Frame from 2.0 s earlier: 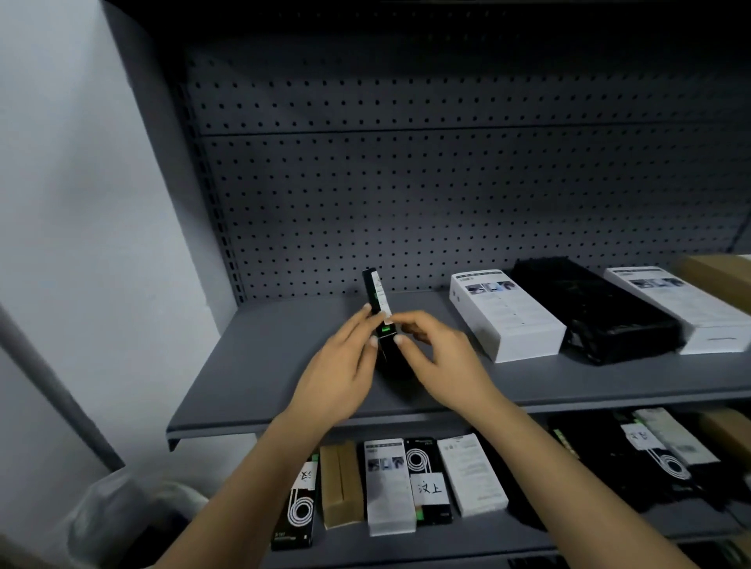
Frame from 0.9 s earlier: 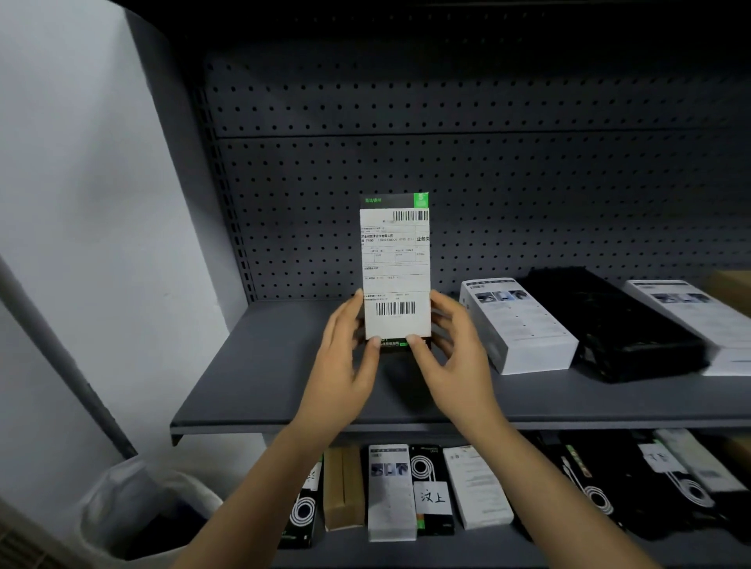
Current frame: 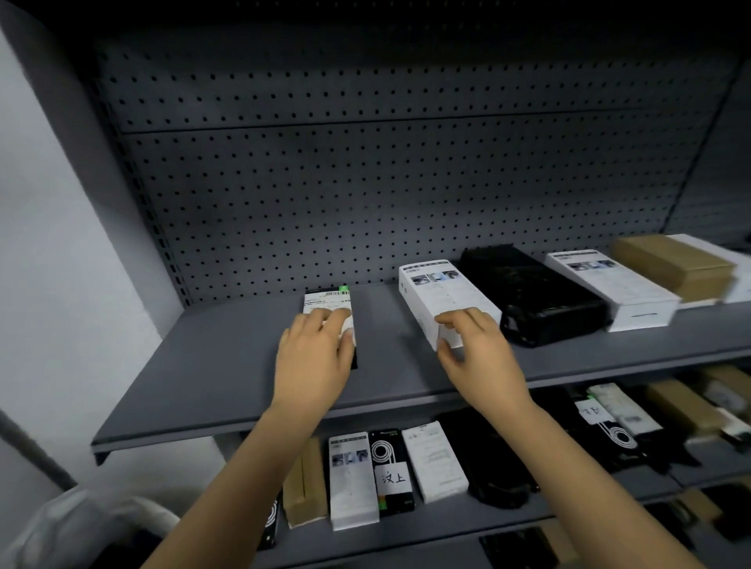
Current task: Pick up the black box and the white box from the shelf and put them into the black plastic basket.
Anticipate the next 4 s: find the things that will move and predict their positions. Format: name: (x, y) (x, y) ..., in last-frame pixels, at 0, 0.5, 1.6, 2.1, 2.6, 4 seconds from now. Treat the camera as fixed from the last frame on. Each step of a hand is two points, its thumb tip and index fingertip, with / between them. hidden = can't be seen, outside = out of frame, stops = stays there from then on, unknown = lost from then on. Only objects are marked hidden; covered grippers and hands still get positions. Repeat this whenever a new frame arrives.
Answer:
white box with shipping label: (446, 300) (454, 299) (412, 298) (422, 310) (454, 232) (440, 260)
left hand: (343, 332)/(342, 318) (456, 326)/(441, 292) (415, 299)/(395, 296) (411, 329)/(410, 313) (437, 307)/(421, 265) (417, 265)/(403, 235)
right hand: (444, 344)/(439, 322) (477, 336)/(490, 309) (431, 331)/(433, 302) (450, 320)/(447, 314) (483, 296)/(493, 266) (462, 269)/(460, 232)

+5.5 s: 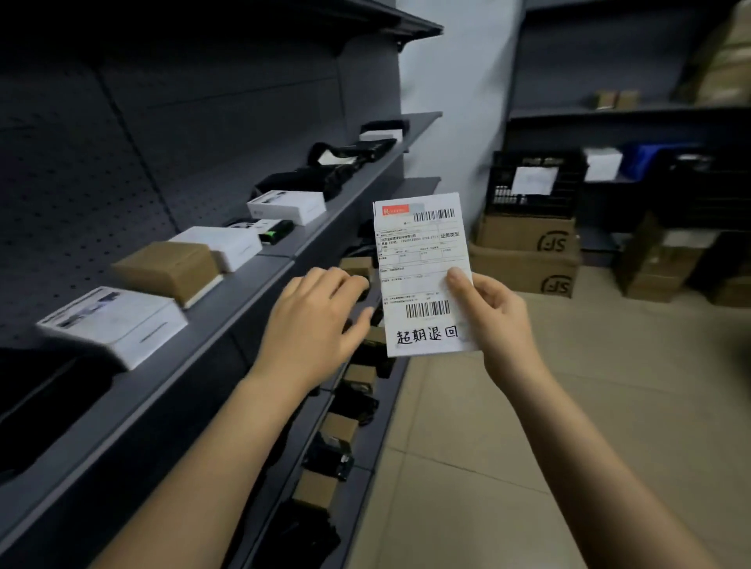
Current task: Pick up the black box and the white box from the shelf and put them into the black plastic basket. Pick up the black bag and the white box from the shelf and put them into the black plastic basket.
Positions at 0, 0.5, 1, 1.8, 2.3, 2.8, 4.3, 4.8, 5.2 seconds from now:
white box with shipping label: (424, 275) (551, 221) (556, 177) (576, 137) (555, 132) (547, 152) (536, 180) (539, 159) (539, 159)
left hand: (365, 310)/(357, 291) (508, 244)/(500, 236) (522, 178)/(519, 176) (551, 143)/(550, 138) (533, 135)/(533, 131) (527, 148)/(527, 144) (529, 169)/(528, 166) (526, 136)/(523, 135) (520, 129)/(516, 129)
right hand: (451, 272)/(444, 278) (572, 219)/(564, 225) (570, 171)/(564, 176) (585, 133)/(582, 139) (562, 127)/(561, 133) (553, 144)/(556, 149) (540, 169)/(541, 168) (529, 139)/(528, 137) (518, 131)/(515, 128)

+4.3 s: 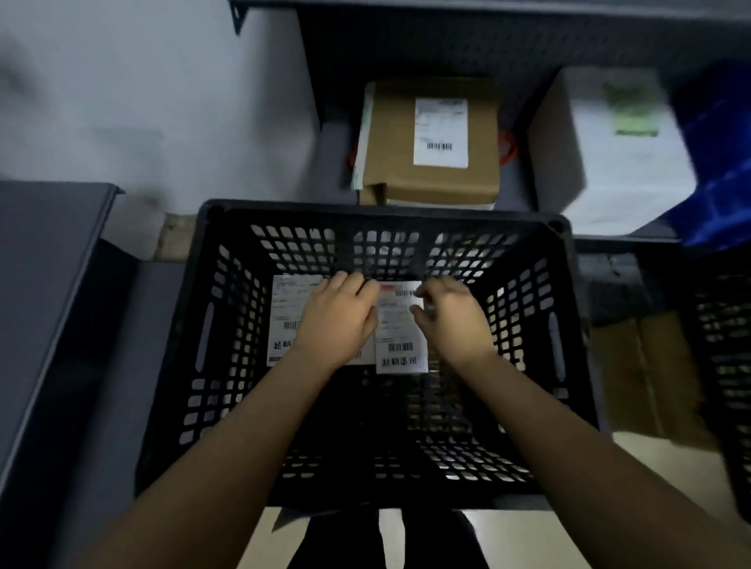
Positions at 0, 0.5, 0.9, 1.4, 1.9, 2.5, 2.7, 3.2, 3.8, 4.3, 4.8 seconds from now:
white box with shipping label: (401, 327) (393, 430) (393, 430) hidden hidden hidden hidden hidden hidden hidden hidden
left hand: (369, 315)/(365, 301) (240, 510)/(209, 484) unknown
right hand: (414, 305)/(420, 294) (288, 449)/(280, 430) unknown

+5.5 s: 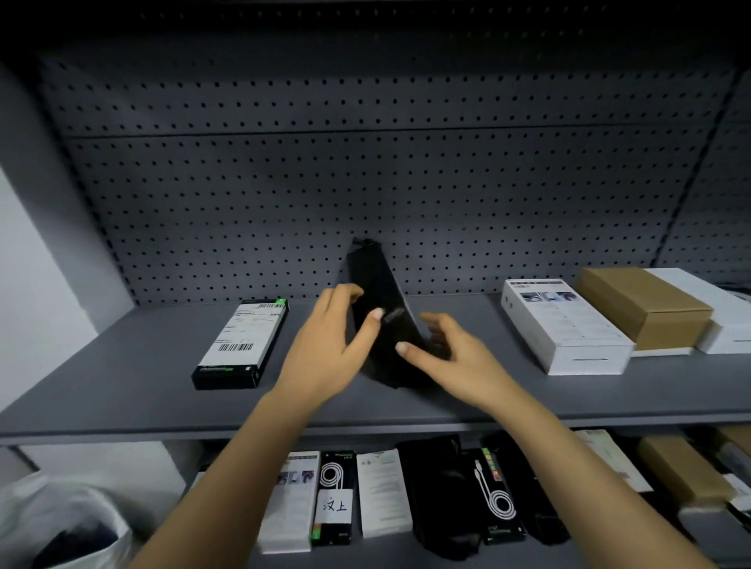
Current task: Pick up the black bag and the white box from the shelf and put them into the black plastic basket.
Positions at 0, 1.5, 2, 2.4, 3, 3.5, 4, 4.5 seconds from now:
black plastic bag parcel: (387, 313) (376, 263) (374, 319) stops
white box with shipping label: (564, 324) (564, 324) (564, 324) (564, 324) (569, 323) (557, 321) (525, 315) (488, 317)
left hand: (374, 310)/(367, 293) (342, 327)/(325, 281) (350, 333)/(336, 309) (409, 331)/(406, 321) (580, 345)/(552, 317) (573, 355)/(545, 335) (545, 315)/(535, 297) (507, 325)/(479, 318)
right hand: (399, 346)/(413, 314) (389, 339)/(405, 286) (390, 328)/(396, 299) (459, 339)/(460, 326) (603, 359)/(603, 322) (604, 349)/(597, 311) (552, 323)/(553, 302) (523, 327)/(515, 318)

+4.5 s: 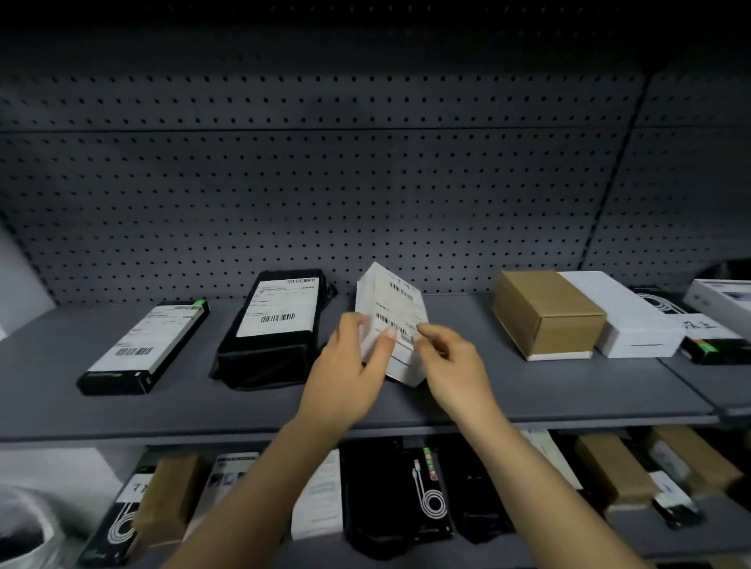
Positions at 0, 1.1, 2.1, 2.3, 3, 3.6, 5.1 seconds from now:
white box with shipping label: (392, 321) (443, 276) (488, 295) (488, 299) (475, 274) (514, 303) hidden
left hand: (391, 331)/(373, 323) (422, 331)/(410, 301) (466, 338)/(462, 302) (456, 313)/(447, 284) (408, 307)/(396, 289) (435, 319)/(434, 301) unknown
right hand: (419, 333)/(417, 322) (465, 337)/(478, 303) (491, 322)/(476, 266) (492, 311)/(494, 248) (497, 268)/(505, 254) (531, 292)/(552, 280) unknown

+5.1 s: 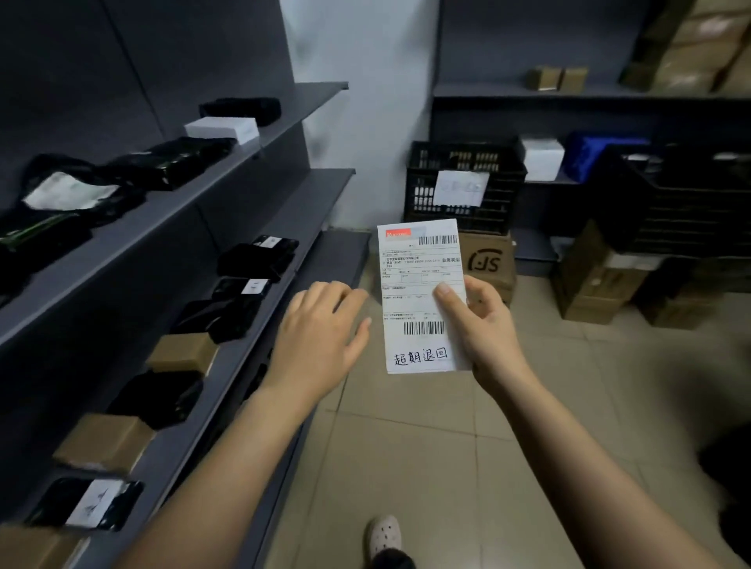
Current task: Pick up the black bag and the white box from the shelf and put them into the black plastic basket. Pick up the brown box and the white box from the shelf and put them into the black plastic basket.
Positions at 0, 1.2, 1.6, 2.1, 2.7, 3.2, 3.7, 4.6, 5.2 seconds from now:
white box with shipping label: (422, 296) (477, 135) (477, 126) (481, 144) (482, 190) (482, 199) (484, 172) (484, 172) hidden
left hand: (362, 320)/(356, 303) (450, 147)/(450, 139) (454, 131)/(453, 128) (455, 154)/(454, 150) (460, 196)/(461, 193) (453, 212)/(459, 206) (461, 184)/(462, 177) (417, 143)/(413, 141) (416, 165)/(411, 164)
right hand: (439, 289)/(448, 280) (483, 130)/(488, 132) (482, 121)/(487, 124) (484, 141)/(490, 145) (484, 189)/(491, 194) (484, 202)/(491, 202) (480, 179)/(481, 179) (419, 144)/(416, 141) (405, 157)/(400, 154)

